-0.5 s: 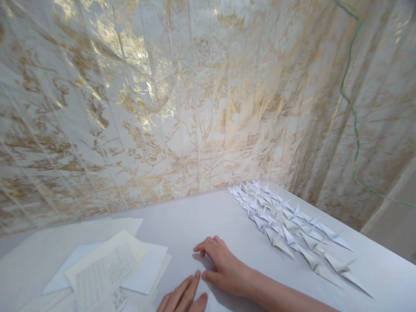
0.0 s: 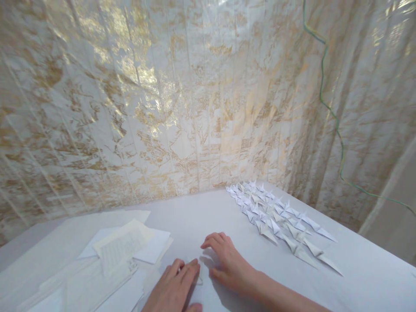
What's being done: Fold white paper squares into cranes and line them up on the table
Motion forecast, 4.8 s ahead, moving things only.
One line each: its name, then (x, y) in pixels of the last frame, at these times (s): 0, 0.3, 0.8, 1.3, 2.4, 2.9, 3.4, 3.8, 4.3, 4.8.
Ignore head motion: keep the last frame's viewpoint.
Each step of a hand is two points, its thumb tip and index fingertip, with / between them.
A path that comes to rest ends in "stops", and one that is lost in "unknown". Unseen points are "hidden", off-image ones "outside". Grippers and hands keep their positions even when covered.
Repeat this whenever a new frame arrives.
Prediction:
right hand: (214, 276)/(200, 254) (205, 281)/(199, 286) (202, 282)/(195, 282) (204, 274)/(193, 273) (204, 274)/(196, 276) (202, 285)/(201, 287) (205, 288)/(200, 288) (208, 287)/(201, 287) (207, 293)/(200, 289) (214, 289)/(210, 289)

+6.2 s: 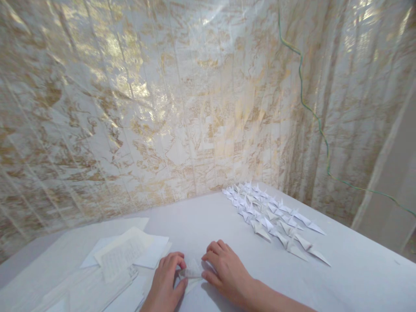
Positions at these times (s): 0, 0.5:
left hand: (181, 280)/(185, 273) (198, 275)/(193, 278)
right hand: (205, 275)/(201, 265) (198, 280)/(206, 278)

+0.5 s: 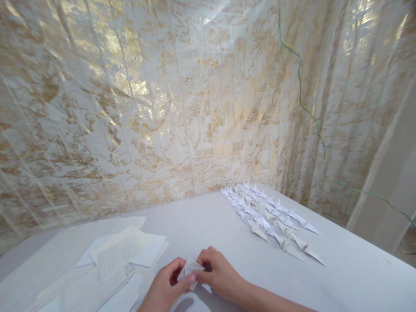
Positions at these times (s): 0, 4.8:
small partly folded white paper: (191, 272) (190, 293)
right hand: (195, 279)/(203, 277) (196, 309)/(192, 289)

